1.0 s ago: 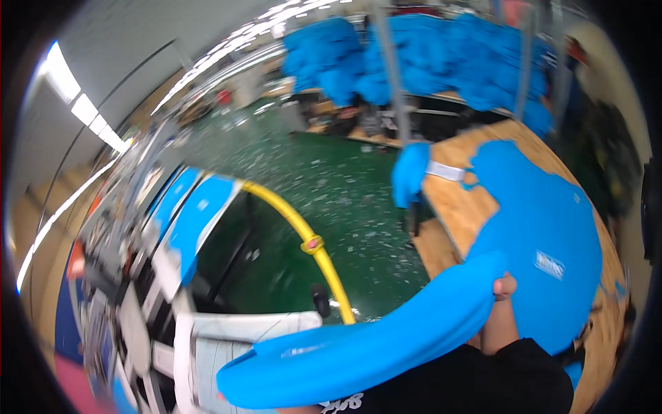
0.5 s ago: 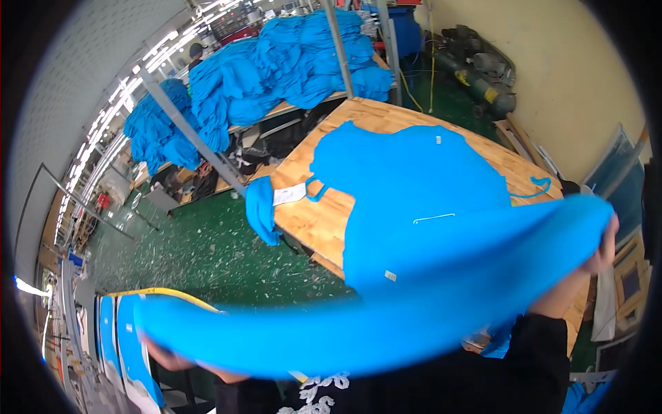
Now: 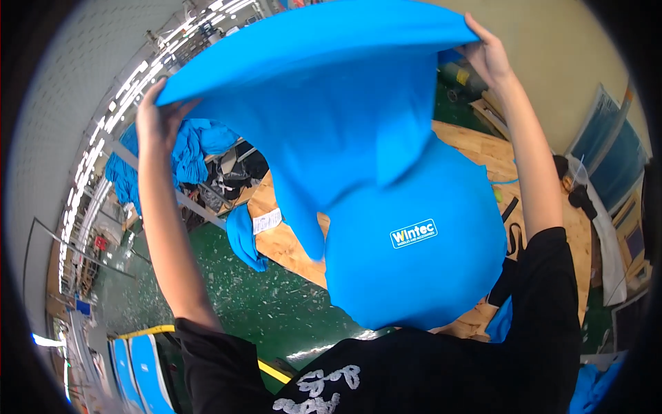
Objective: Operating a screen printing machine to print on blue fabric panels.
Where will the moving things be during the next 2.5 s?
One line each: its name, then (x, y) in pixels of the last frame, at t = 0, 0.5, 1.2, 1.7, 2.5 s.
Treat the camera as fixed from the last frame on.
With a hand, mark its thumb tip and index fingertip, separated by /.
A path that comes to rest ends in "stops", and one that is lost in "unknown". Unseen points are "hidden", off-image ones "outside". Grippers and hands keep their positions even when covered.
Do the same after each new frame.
blue fabric panel with white Wintec logo: (333, 88) (421, 196) (411, 220) (407, 220) (398, 225)
left hand: (164, 80)/(176, 79) (307, 263)/(309, 252) (375, 323)/(369, 311) (377, 325)/(377, 318) (388, 323)/(395, 326)
right hand: (470, 15)/(447, 13) (526, 174)/(512, 170) (496, 262)/(502, 250) (493, 261)/(499, 252) (435, 316)/(427, 325)

